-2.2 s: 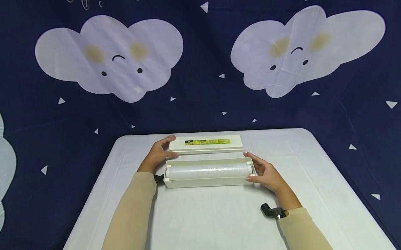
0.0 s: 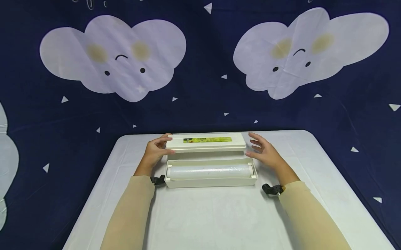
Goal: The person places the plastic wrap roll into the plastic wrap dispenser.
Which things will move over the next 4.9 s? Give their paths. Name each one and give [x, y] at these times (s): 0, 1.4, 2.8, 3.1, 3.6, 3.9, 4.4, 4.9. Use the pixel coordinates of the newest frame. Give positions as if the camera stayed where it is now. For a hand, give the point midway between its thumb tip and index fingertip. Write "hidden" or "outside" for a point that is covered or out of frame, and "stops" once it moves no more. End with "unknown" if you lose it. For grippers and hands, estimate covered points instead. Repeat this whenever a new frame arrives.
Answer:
white dispenser lid with yellow-green label: [206, 142] [208, 143] [210, 146] [210, 149] [211, 154] [211, 161] [211, 167] [211, 169]
left hand: [173, 145] [174, 146] [175, 150] [174, 152] [173, 158] [172, 165] [172, 172] [173, 175]
right hand: [248, 143] [243, 140] [246, 147] [246, 149] [249, 156] [249, 162] [249, 169] [250, 171]

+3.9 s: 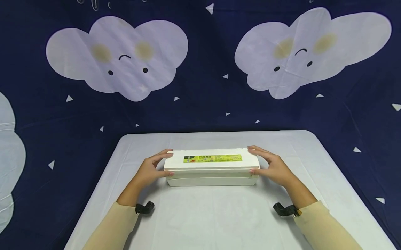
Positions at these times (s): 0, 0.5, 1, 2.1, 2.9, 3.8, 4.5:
white dispenser lid with yellow-green label: [212, 160] [212, 166] stops
left hand: [174, 164] [174, 170] [175, 173] [175, 168] stops
right hand: [250, 161] [250, 168] stops

